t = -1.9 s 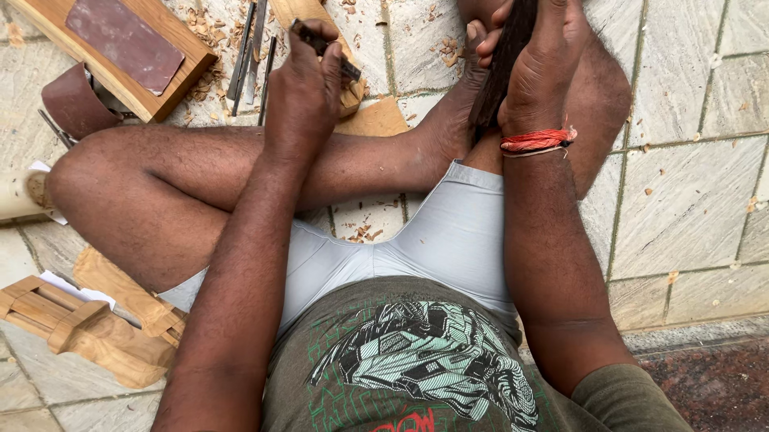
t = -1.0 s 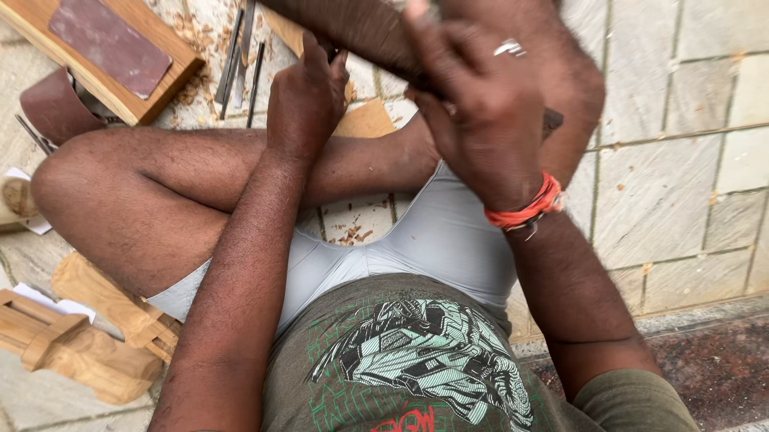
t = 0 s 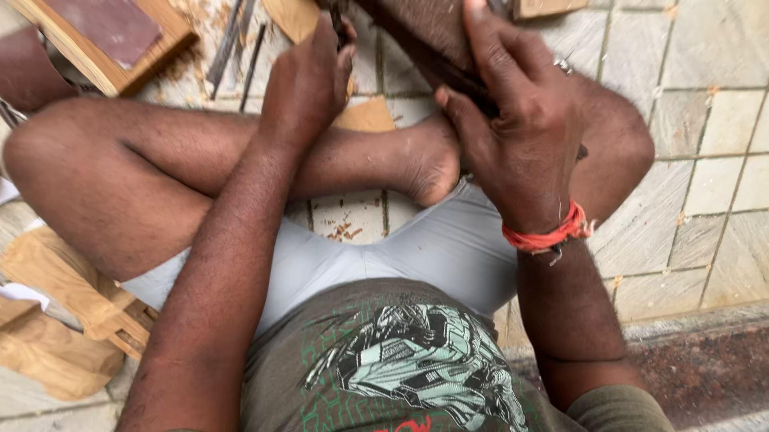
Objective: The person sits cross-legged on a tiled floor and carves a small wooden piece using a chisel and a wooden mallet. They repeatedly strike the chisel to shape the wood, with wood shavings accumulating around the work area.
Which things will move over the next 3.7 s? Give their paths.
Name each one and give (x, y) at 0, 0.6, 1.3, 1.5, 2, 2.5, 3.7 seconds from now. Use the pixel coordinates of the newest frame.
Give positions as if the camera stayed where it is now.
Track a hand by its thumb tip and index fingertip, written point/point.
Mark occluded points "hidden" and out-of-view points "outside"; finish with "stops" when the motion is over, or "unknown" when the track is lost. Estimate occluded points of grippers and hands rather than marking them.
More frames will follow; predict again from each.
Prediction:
dark wooden mallet stick: (433, 36) (516, 55) (534, 51) (545, 24) (548, 16) (537, 33) (524, 56)
wide flat steel chisel: (338, 24) (332, 43) (286, 13) (229, 33) (272, 69) stops
narrow dark steel chisel: (226, 46) (226, 46) (226, 46) (226, 46) (226, 46) (268, 11) (383, 25)
left hand: (351, 51)/(333, 20) (340, 52)/(332, 32) (290, 29)/(270, 27) (225, 65)/(219, 56) (239, 43)/(227, 43) (242, 46)/(231, 33) (341, 41)/(329, 30)
right hand: (442, 101)/(464, 11) (496, 76)/(534, 6) (525, 68)/(540, 17) (532, 67)/(541, 21) (535, 63)/(544, 20) (529, 64)/(547, 10) (518, 57)/(529, 18)

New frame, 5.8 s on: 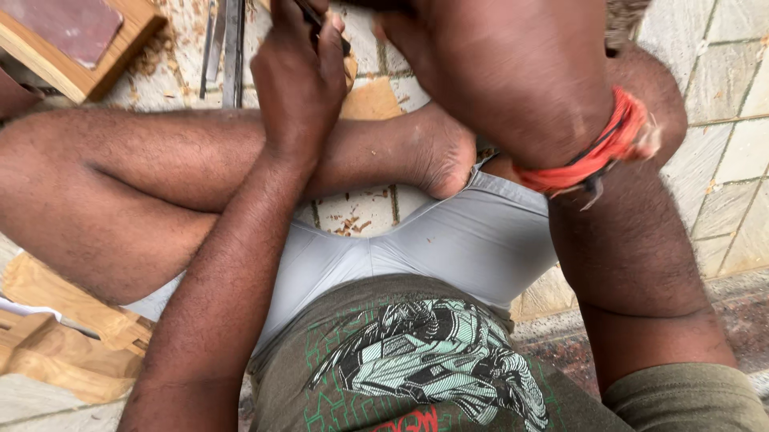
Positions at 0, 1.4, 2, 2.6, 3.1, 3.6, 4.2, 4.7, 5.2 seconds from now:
dark wooden mallet stick: hidden (408, 29) (504, 35) (507, 56) (411, 47) (451, 47) (471, 46) (421, 51) (346, 27)
narrow dark steel chisel: (320, 22) (322, 32) outside (326, 37) (345, 28) (360, 59) (264, 42) (279, 42) (292, 36)
left hand: (332, 21)/(309, 14) (329, 50)/(312, 32) (283, 15)/outside (328, 47)/(321, 22) (333, 44)/(336, 24) (340, 71)/(337, 58) (297, 44)/(289, 43) (303, 41)/(292, 39) (317, 47)/(303, 48)
right hand: (406, 27)/(404, 2) (434, 100)/(441, 3) (482, 86)/outside (492, 96)/(526, 5) (430, 103)/(468, 13) (444, 120)/(496, 30) (452, 109)/(509, 10) (418, 110)/(457, 13) (392, 75)/(366, 25)

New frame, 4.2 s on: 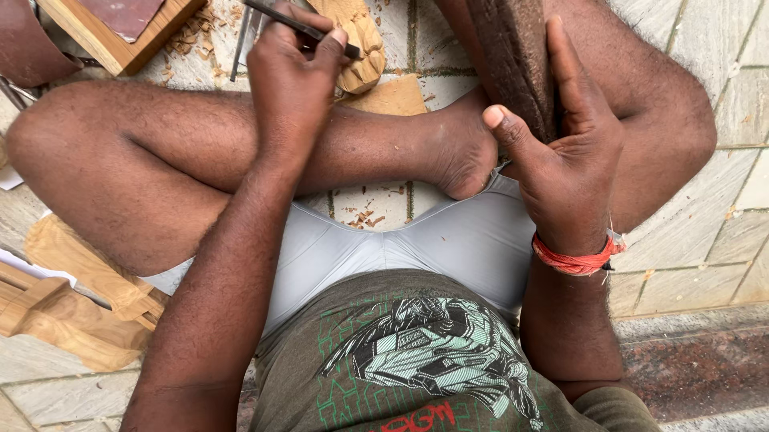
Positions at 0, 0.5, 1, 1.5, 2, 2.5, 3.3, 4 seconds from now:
dark wooden mallet stick: (514, 54) (471, 53) (405, 21) (402, 26) (413, 38) (532, 57) (433, 43) (516, 55)
narrow dark steel chisel: (303, 26) (318, 28) (332, 23) (336, 51) (333, 37) (330, 23) (349, 24) (339, 35)
left hand: (333, 32)/(326, 30) (340, 31)/(330, 27) (354, 38)/(340, 37) (346, 38)/(337, 51) (367, 49)/(355, 51) (344, 33)/(330, 13) (366, 40)/(347, 32) (346, 45)/(338, 27)
right hand: (487, 114)/(557, 23) (457, 110)/(515, 20) (441, 73)/(428, 21) (449, 84)/outside (474, 119)/(469, 37) (511, 101)/outside (452, 99)/(466, 6) (492, 112)/(549, 5)

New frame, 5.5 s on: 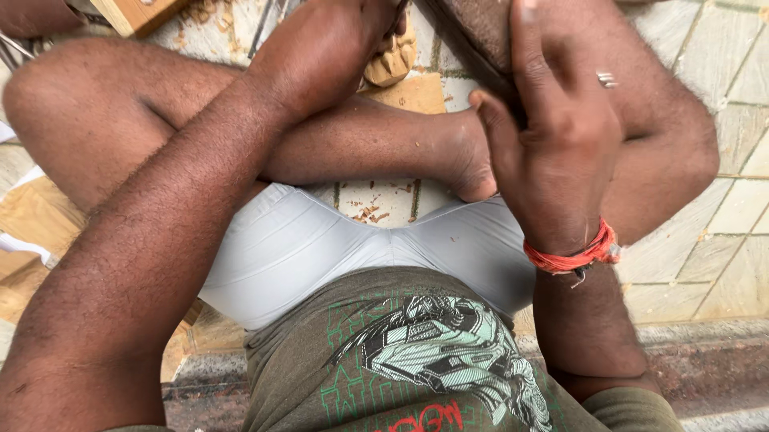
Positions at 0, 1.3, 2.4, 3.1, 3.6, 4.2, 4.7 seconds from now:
dark wooden mallet stick: (481, 36) (735, 143) outside (721, 80) (740, 90) (723, 91) (711, 85)
wide flat steel chisel: (292, 14) (292, 14) (292, 14) (292, 14) (292, 14) outside outside
narrow dark steel chisel: (396, 12) outside outside stops
carved wooden paw-shaped leg: (392, 50) (392, 50) outside outside stops
left hand: (382, 28)/(385, 10) (291, 8)/outside (398, 55)/outside outside outside (293, 2)/outside (301, 8)/outside
right hand: (484, 104)/(528, 16) (706, 169)/(750, 125) (696, 240)/outside (658, 137)/(714, 94) (660, 145)/(733, 96) (646, 143)/(727, 97) (637, 141)/(714, 100)

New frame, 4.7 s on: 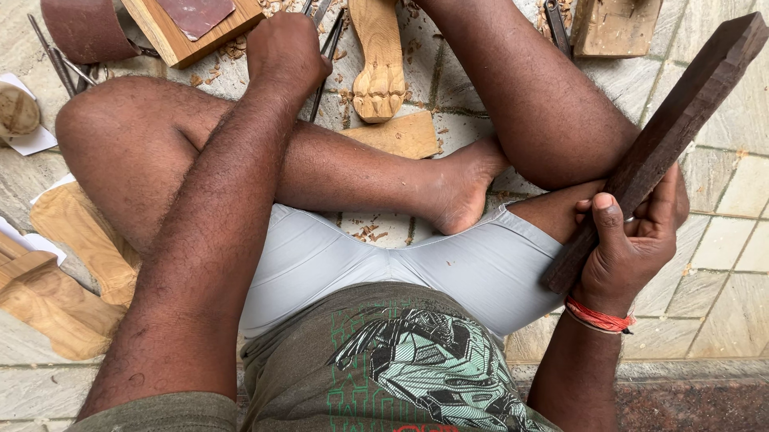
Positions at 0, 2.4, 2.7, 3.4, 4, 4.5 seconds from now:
dark wooden mallet stick: (658, 150) (385, 41) (339, 47) (380, 54) (376, 57) (393, 62)
wide flat steel chisel: (320, 14) (332, 60) (354, 74) (354, 74) (361, 78) hidden
left hand: (320, 61)/(297, 43) (352, 60)/(337, 57) (360, 64)/(338, 66) (363, 70)/(347, 76) (370, 78)/(352, 73) (370, 84)/(358, 87)
right hand: (602, 191)/(663, 161) (433, 46)/(421, 39) (426, 44)/(402, 33) (455, 87)/(425, 56) (429, 76)/(412, 52) (457, 84)/(413, 48)

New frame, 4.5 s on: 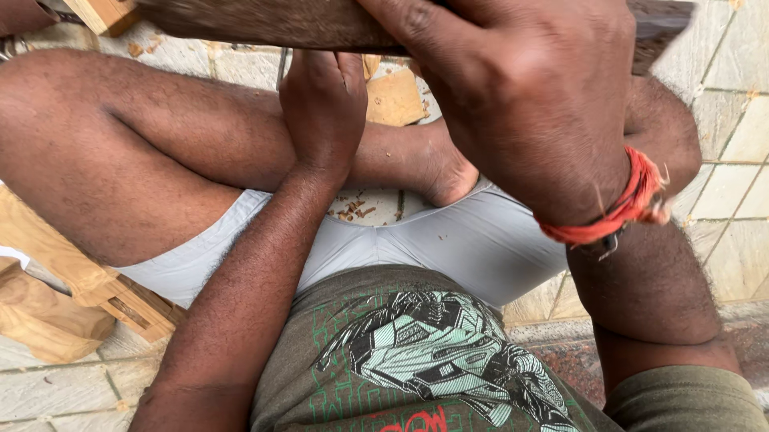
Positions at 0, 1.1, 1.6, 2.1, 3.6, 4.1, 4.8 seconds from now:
dark wooden mallet stick: (361, 22) (548, 56) hidden hidden (505, 36) (520, 31) (521, 44)
wide flat steel chisel: hidden (325, 31) (327, 30) (338, 33) hidden (363, 35) (303, 24)
left hand: (345, 47)/(331, 52) (330, 24)/(320, 19) (330, 25)/(314, 22) (343, 31)/(326, 31) unknown
right hand: (443, 43)/(384, 0) (534, 80)/(570, 9) unknown

